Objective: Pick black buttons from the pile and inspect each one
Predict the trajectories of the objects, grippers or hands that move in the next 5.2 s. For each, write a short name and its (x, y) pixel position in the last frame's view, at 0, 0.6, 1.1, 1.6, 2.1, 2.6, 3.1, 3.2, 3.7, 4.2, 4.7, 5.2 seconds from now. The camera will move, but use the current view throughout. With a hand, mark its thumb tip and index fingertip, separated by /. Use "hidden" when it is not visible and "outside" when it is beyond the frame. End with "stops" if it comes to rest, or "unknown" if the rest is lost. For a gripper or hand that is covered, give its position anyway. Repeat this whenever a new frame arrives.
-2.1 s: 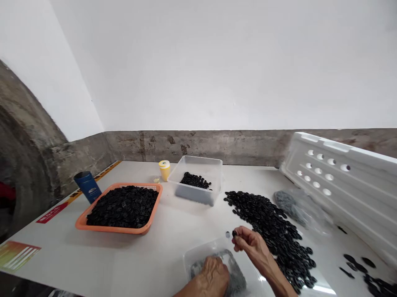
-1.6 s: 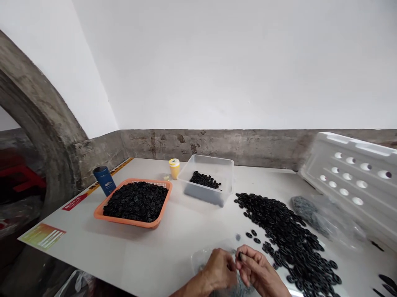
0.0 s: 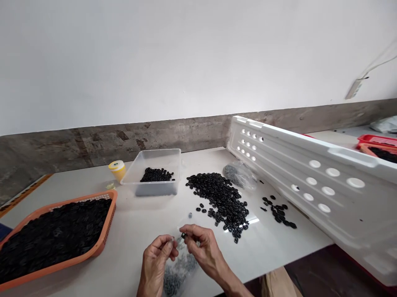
black button: (184, 236) (177, 241) (178, 242) (180, 244) (177, 246) (178, 245) (177, 249) (177, 249) (176, 250) (178, 245) (177, 249) (209, 235)
left hand: (174, 238)/(174, 240) (176, 242)/(177, 241) (169, 237)/(170, 240) (172, 245)/(173, 246) (175, 246)/(174, 247) (172, 247)/(175, 254) (173, 248)/(176, 261) (173, 248)/(177, 262) (174, 248)/(177, 261) (174, 249)/(177, 250) (177, 248)/(178, 252) (188, 212)/(188, 209)
right hand: (185, 237)/(178, 235) (181, 240)/(177, 248) (187, 246)/(184, 251) (181, 245)/(178, 239) (182, 245)/(175, 237) (179, 245)/(175, 243) (180, 246)/(171, 245) (180, 246)/(170, 246) (181, 246)/(170, 246) (181, 244)/(175, 239) (180, 246)/(177, 250) (209, 236)/(206, 235)

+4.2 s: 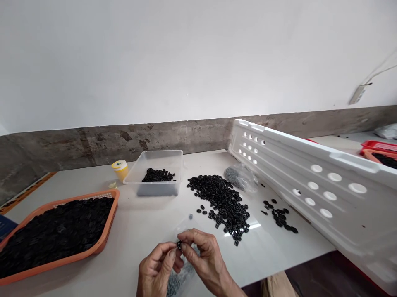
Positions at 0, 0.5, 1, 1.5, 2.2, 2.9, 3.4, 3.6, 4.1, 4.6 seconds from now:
black button: (179, 244) (179, 248) (210, 236) (223, 242) (197, 230) (174, 249) (178, 248) (179, 248) (181, 248) (178, 251)
black button: (199, 211) (199, 211) (199, 211) (191, 219) (177, 232) (165, 256) (169, 253) (170, 254) stops
left hand: (175, 247)/(178, 250) (178, 247)/(179, 251) (189, 213)/(189, 210) (212, 210)/(208, 207) (178, 231)/(179, 225) (164, 262)/(163, 246) (168, 259)/(167, 244) (169, 260)/(168, 244) stops
right hand: (182, 243)/(176, 238) (181, 245)/(178, 250) (210, 237)/(206, 236) (223, 240)/(221, 239) (197, 228)/(195, 225) (176, 248)/(172, 246) (180, 248)/(175, 245) (182, 246)/(177, 245) (182, 247)/(178, 245) (181, 249)/(177, 249)

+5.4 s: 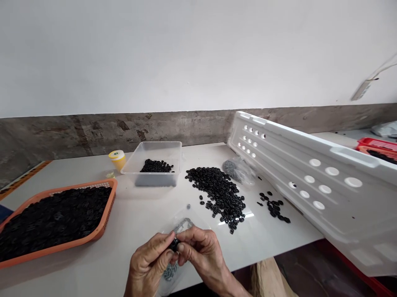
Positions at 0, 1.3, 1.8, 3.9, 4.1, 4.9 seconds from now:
black button: (173, 245) (172, 249) (176, 253) hidden hidden hidden
left hand: (171, 254)/(175, 234) (168, 258)/(173, 237) (172, 262)/(176, 242) (175, 250)/(179, 251) (178, 252)/(184, 254) (182, 232)/(180, 230)
right hand: (178, 246)/(172, 242) (177, 259)/(170, 242) (181, 260)/(175, 247) (204, 209)/(208, 208) (202, 209)/(205, 209) (193, 229)/(190, 229)

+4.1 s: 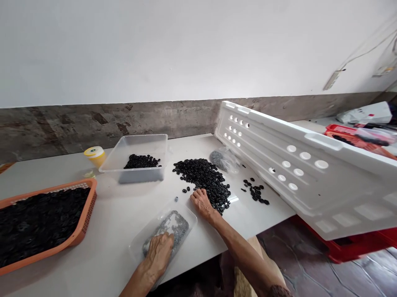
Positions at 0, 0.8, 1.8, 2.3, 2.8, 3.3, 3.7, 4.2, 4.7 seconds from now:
black button: hidden (176, 223) (169, 236) (165, 240) (166, 241) (166, 243) (175, 231) (201, 219) (206, 209)
black button: (184, 191) (184, 191) (184, 191) (184, 191) (184, 191) (184, 191) (184, 191) (186, 180) (187, 174)
left hand: (166, 244)/(172, 245) (167, 226)/(166, 224) (162, 241)/(161, 238) unknown
right hand: (190, 199)/(193, 200) (177, 222)/(175, 221) (169, 236)/(169, 241) (166, 240)/(165, 246) (167, 240)/(167, 246) (168, 240)/(167, 248) (176, 229)/(175, 235) (202, 216)/(199, 219) (207, 206)/(204, 208)

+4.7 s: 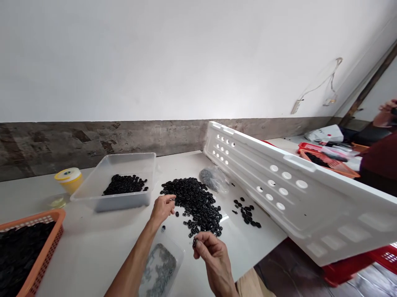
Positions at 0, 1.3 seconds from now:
black button: (195, 243) outside
black button: (174, 199) outside
left hand: (176, 200)/(177, 200) outside
right hand: (195, 240)/(192, 241) outside

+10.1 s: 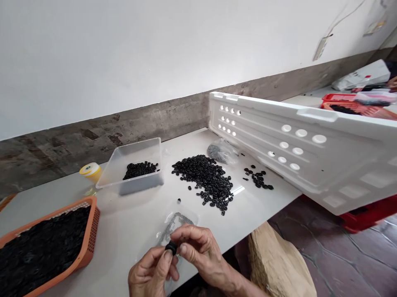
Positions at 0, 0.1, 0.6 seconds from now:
black button: (173, 246) (180, 240) (195, 224)
black button: (170, 249) (178, 242) (193, 225)
left hand: (172, 249)/(172, 255) (180, 242)/(178, 245) (193, 226)/(191, 223)
right hand: (181, 247)/(170, 239) (185, 237)/(177, 235) (203, 226)/(195, 224)

